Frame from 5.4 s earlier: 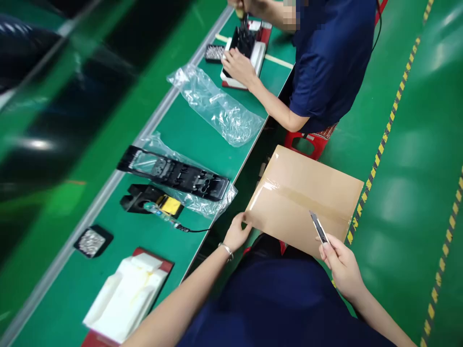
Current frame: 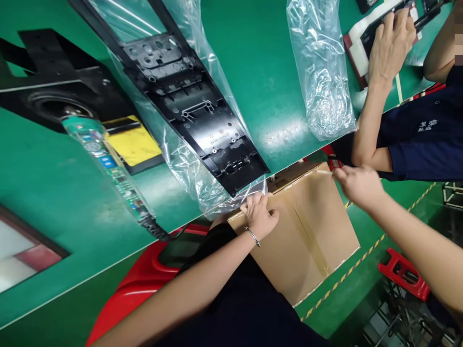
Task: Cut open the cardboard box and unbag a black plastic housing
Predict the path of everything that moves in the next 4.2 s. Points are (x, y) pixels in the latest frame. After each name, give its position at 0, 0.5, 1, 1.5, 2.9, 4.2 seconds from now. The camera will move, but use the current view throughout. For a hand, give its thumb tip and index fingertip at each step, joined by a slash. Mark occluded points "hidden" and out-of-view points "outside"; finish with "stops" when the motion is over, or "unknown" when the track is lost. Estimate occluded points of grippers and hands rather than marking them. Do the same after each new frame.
taped brown cardboard box: (300, 231) (300, 224) (304, 226) hidden (311, 233) (300, 237)
silver utility knife: (337, 172) (297, 209) (305, 219) (309, 228) (318, 241) (336, 266)
right hand: (340, 176)/(337, 175) (300, 215)/(299, 210) (309, 228)/(303, 224) (316, 239)/(309, 231) (322, 247)/(317, 244) (345, 275)/(337, 268)

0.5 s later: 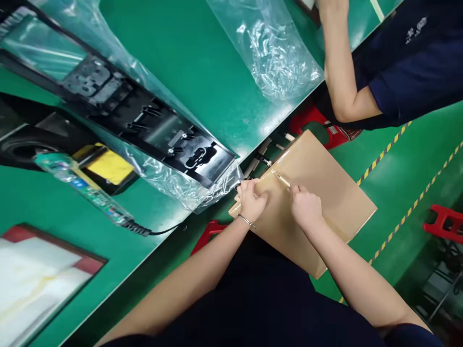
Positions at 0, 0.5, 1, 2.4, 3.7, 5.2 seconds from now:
taped brown cardboard box: (304, 200) (308, 202) hidden (316, 207) (306, 212) (310, 210)
silver utility knife: (289, 186) (300, 194) (308, 202) (322, 213) (350, 232) (321, 221)
right hand: (291, 191)/(293, 187) (305, 201)/(301, 200) (316, 210)/(311, 205) (326, 217)/(324, 215) (362, 239)/(354, 234) (330, 227)/(324, 224)

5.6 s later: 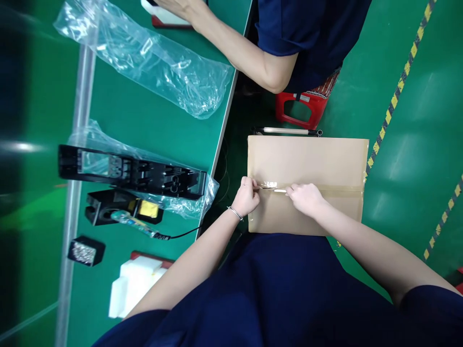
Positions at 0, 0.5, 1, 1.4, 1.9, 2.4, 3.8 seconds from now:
silver utility knife: (285, 192) (289, 191) (351, 186) (375, 179) (366, 161) (367, 171) (363, 242)
left hand: (263, 187)/(259, 181) (265, 190)/(260, 183) (275, 199)/(274, 186) (296, 199)/(291, 193) (285, 194)/(281, 185) (283, 193)/(280, 185) (279, 192)/(275, 184)
right hand: (291, 193)/(292, 193) (292, 193)/(294, 194) (357, 193)/(354, 191) (379, 185)/(372, 185) (370, 162)/(361, 166) (371, 175)/(363, 178) (367, 244)/(363, 248)

